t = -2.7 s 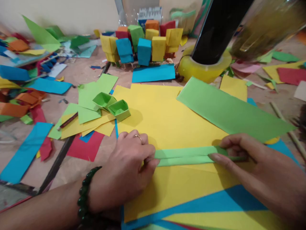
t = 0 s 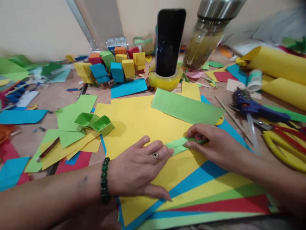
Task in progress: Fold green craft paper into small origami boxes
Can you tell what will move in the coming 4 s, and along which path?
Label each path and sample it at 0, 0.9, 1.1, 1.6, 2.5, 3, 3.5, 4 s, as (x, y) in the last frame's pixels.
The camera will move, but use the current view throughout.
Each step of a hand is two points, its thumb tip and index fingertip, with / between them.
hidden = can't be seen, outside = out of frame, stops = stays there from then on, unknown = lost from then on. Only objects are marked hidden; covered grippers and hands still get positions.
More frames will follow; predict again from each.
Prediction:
left hand: (170, 200)/(174, 154) (166, 207)/(176, 155) (163, 203)/(175, 156) (170, 204)/(167, 166) (171, 196)/(161, 170) (169, 198)/(162, 171) (171, 207)/(183, 160) (171, 214)/(181, 158)
right hand: (186, 142)/(189, 140) (191, 139)/(194, 135) (192, 138)/(197, 133) (193, 135)/(198, 134) (196, 159)/(182, 155) (202, 155)/(186, 151) (204, 141)/(201, 139) (184, 149)/(196, 146)

